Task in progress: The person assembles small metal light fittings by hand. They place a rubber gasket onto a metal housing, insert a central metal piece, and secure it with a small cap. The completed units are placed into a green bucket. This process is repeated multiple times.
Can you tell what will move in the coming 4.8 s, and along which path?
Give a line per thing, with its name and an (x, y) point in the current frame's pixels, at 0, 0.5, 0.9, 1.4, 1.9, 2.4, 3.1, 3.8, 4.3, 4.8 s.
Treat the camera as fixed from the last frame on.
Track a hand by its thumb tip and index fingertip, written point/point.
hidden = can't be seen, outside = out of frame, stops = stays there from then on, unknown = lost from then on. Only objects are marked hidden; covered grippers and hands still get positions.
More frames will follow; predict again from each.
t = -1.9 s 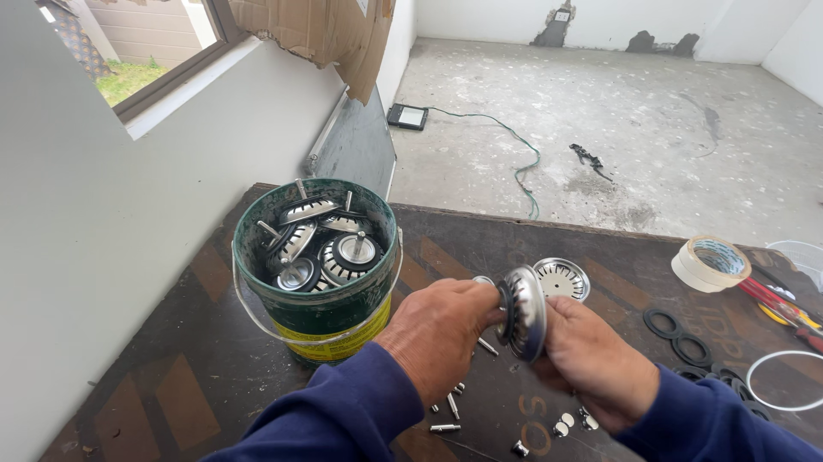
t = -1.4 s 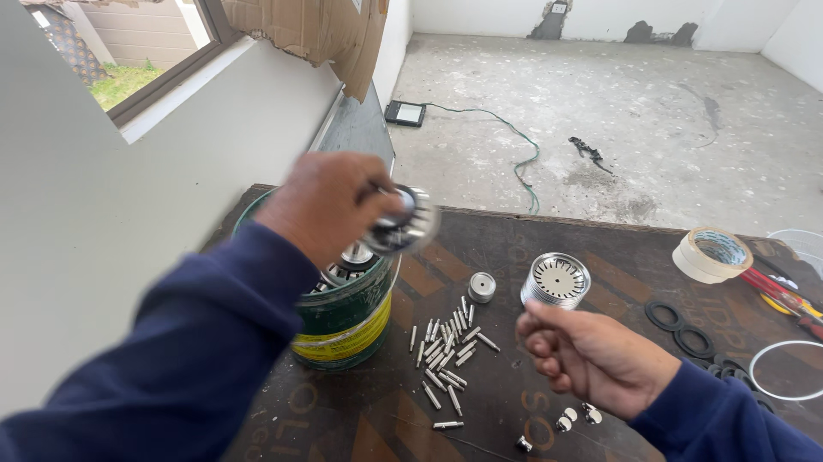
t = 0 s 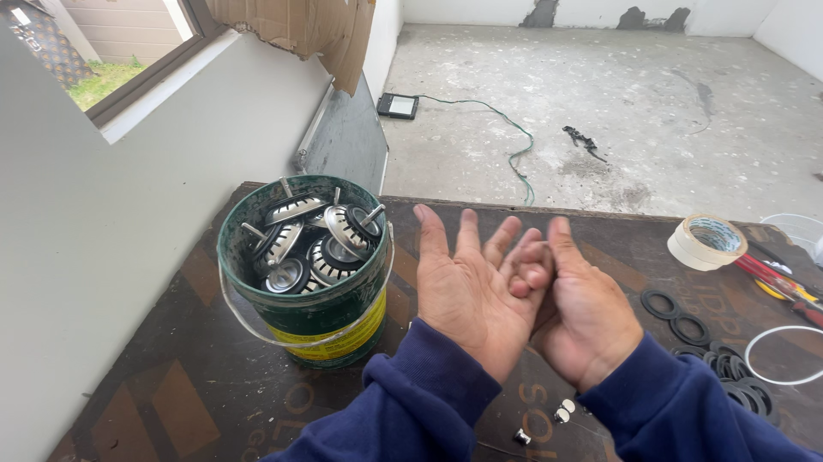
slotted round metal housing: (555, 264) (555, 264) (555, 264) (544, 258) (492, 325) (490, 343) (485, 338) (484, 315) (483, 315) (441, 312)
black rubber gasket ring: hidden hidden hidden hidden hidden hidden (671, 371) (492, 304) (489, 305) (448, 304)
left hand: (412, 210)/(471, 212) (460, 266)/(462, 282) (436, 299)/(443, 294) (455, 305)/(460, 311) (458, 268)/(507, 274) (452, 285)/(508, 298) (439, 290)/(502, 293) (447, 275)/(510, 272) (446, 276)/(499, 269) (404, 279)/(448, 268)
right hand: (562, 223)/(533, 248) (605, 277)/(595, 289) (564, 293)/(565, 275) (550, 280)/(559, 277) (560, 317)/(547, 332) (693, 425)/(702, 393) (663, 423)/(673, 383) (501, 340)/(485, 279) (503, 313)/(497, 269) (484, 264)/(477, 256)

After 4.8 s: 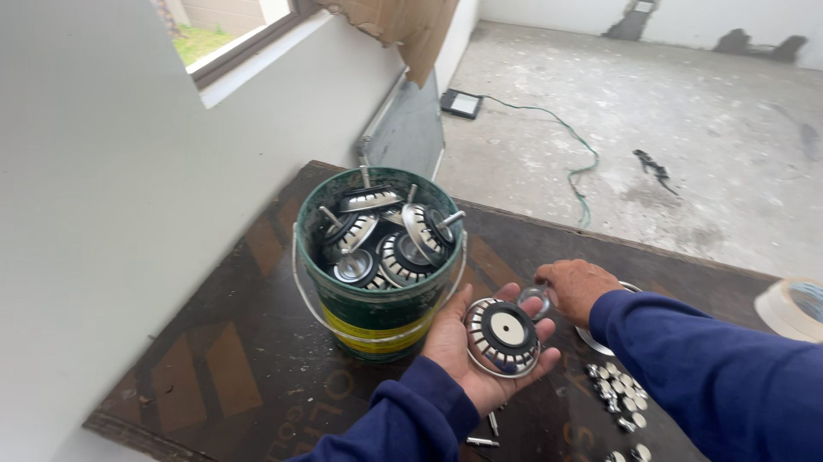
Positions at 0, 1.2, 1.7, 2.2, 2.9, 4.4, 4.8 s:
slotted round metal housing: (502, 338) (514, 324) (512, 334) (504, 336) (503, 329) (557, 307) (560, 307)
black rubber gasket ring: (507, 329) (523, 312) (520, 323) (512, 325) (512, 317) (570, 295) (576, 299)
small metal disc with center hole: (534, 300) (554, 264) (559, 280) (538, 293) (538, 294) (591, 303) (598, 317)
left hand: (464, 292)/(514, 292) (478, 279)/(525, 282) (483, 286)/(525, 290) (474, 290)/(513, 293) (474, 283)/(513, 288) (518, 260)/(572, 250) (529, 257)/(577, 247)
right hand: (546, 291)/(539, 281) (573, 259)/(571, 260) (567, 272)/(570, 266) (542, 280)/(543, 273) (544, 314)/(531, 283) (587, 349)/(579, 309) (601, 360)/(584, 326)

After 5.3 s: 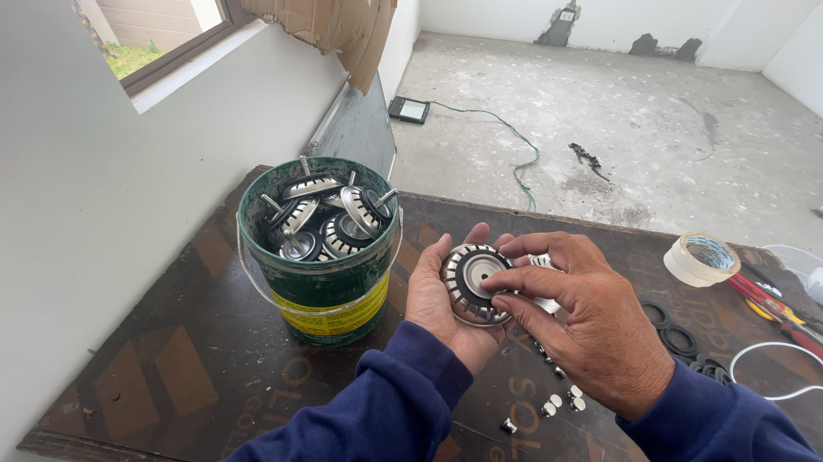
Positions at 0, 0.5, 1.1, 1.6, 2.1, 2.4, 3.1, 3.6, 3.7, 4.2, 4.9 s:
slotted round metal housing: (478, 284) (465, 295) (475, 301) (503, 297) (491, 317) (483, 324) (438, 347) (461, 344) (462, 342) (474, 337) (465, 344)
black rubber gasket ring: (485, 276) (470, 286) (479, 292) (512, 296) (501, 311) (487, 317) (444, 344) (470, 342) (470, 339) (475, 331) (466, 338)
small metal disc with center hole: (485, 275) (469, 283) (479, 291) (507, 291) (494, 308) (488, 315) (444, 341) (462, 334) (464, 334) (470, 326) (467, 336)
left hand: (443, 244)/(484, 231) (431, 257)/(473, 242) (432, 258)/(475, 242) (454, 258)/(501, 239) (437, 279)/(485, 256) (430, 284)/(475, 261) (376, 323)/(420, 288) (400, 311)/(451, 280) (404, 312)/(454, 279) (416, 305)/(468, 274) (409, 309)/(456, 281)
right hand: (498, 310)/(487, 286) (478, 315)/(469, 289) (515, 323)/(511, 241) (531, 339)/(516, 263) (520, 357)/(500, 284) (522, 345)/(504, 265) (513, 314)/(498, 285) (494, 382)/(465, 311) (496, 379)/(468, 311) (506, 383)/(473, 299) (508, 377)/(472, 294)

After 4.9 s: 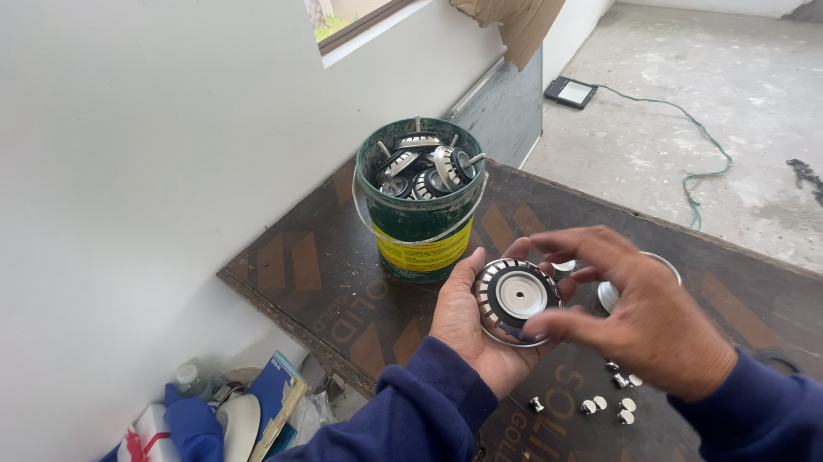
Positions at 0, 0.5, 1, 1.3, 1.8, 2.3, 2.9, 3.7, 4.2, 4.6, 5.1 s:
slotted round metal housing: (517, 300) (486, 301) (487, 300) (528, 301) (527, 311) (533, 309) (595, 254) (512, 273) (523, 270) (545, 264) (551, 263)
black rubber gasket ring: (519, 295) (489, 298) (491, 294) (532, 295) (530, 298) (541, 304) hidden hidden hidden (523, 267) (529, 268)
small metal disc with center hole: (521, 294) (490, 296) (491, 291) (534, 293) (532, 295) (547, 302) hidden hidden hidden hidden hidden
threaded metal pin: hidden hidden (551, 248) (555, 283) (544, 293) (550, 302) (587, 260) (500, 277) (508, 275) hidden hidden
left hand: (475, 255)/(526, 243) (445, 260)/(487, 245) (452, 260)/(491, 248) (489, 257)/(538, 249) (477, 263)/(543, 262) (501, 261)/(550, 258) (510, 223)/(519, 192) (479, 284)/(497, 295) (485, 277)/(502, 295) (505, 266)/(514, 288) (511, 267)/(524, 290)
right hand: (538, 331)/(532, 254) (552, 309)/(549, 297) (584, 254)/(578, 251) (567, 286)/(562, 277) (548, 312)/(551, 290) (562, 310)/(564, 295) (584, 295)/(581, 267) (600, 375)/(612, 360) (589, 318)/(593, 325) (557, 272)/(545, 245) (562, 282)/(542, 253)

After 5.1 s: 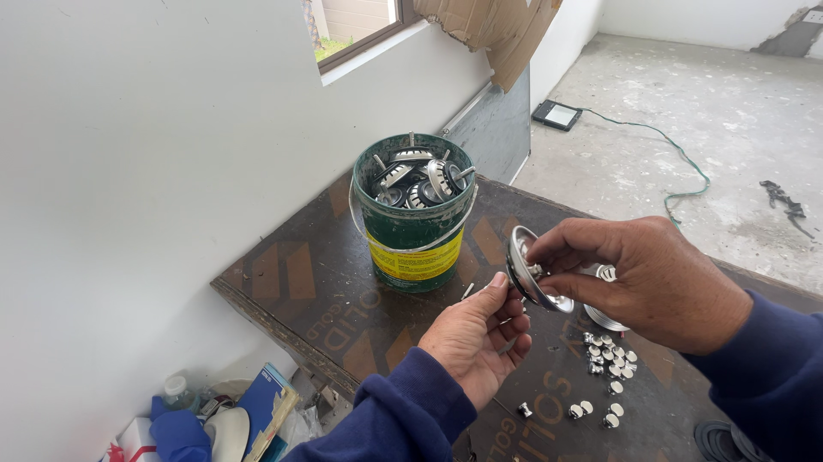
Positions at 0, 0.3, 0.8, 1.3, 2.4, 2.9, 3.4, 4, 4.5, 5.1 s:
slotted round metal housing: (536, 269) (538, 278) (525, 274) (527, 275) (530, 271) (528, 272) (541, 290) (555, 295) (544, 302) (392, 173)
black rubber gasket ring: (516, 275) (516, 282) (504, 278) (507, 279) hidden hidden (525, 301) (539, 296) (527, 304) (385, 169)
left hand: (499, 274)/(512, 296) (500, 278)/(509, 298) (487, 275)/(500, 297) (488, 274)/(501, 294) (488, 276)/(501, 296) (490, 280)/(503, 299) (504, 299)/(517, 328) (531, 303)/(522, 312) (519, 316)/(516, 325) (383, 163)/(365, 164)
right hand: (547, 286)/(527, 259) (537, 290)/(543, 277) (530, 292)/(518, 255) (531, 283)/(534, 261) (547, 287)/(546, 255) (545, 283)/(545, 276) (556, 299)/(529, 283) (548, 277)/(537, 313) (536, 290)/(516, 313) (567, 282)/(566, 297)

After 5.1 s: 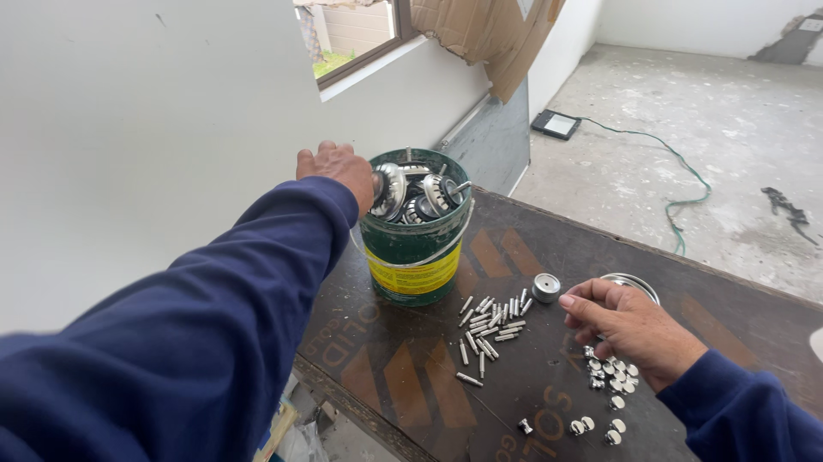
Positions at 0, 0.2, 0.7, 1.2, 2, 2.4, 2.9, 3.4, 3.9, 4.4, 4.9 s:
slotted round metal housing: (387, 191) (394, 202) (386, 211) stops
black rubber gasket ring: (379, 187) (385, 200) (379, 212) stops
small metal disc with center hole: (375, 186) (382, 200) (377, 213) stops
slotted round metal housing: (630, 289) (630, 289) (617, 292) (449, 337) (494, 349) (484, 358) (500, 347) (496, 340) (486, 336) (452, 324) (437, 320)
black rubber gasket ring: hidden hidden hidden hidden hidden (746, 414) (514, 328) (508, 321) (492, 318) (463, 310) (454, 319)
left hand: (377, 182)/(361, 183) (385, 193)/(361, 169) (488, 303)/(482, 292) (414, 295)/(459, 304) (495, 311)/(516, 315) (459, 317)/(513, 322) (464, 298)/(523, 293) (461, 288)/(529, 286) (447, 288)/(498, 279) (415, 283)/(467, 270) (407, 291)/(457, 279)
right hand: (564, 296)/(564, 310) (606, 306)/(620, 298) (628, 310)/(634, 308) (524, 350)/(528, 331) outside/(771, 415) (703, 425)/(741, 381) (501, 367)/(485, 281) (512, 363)/(508, 265) (589, 285)/(589, 259) (544, 305)/(543, 293) (559, 294)/(558, 294)

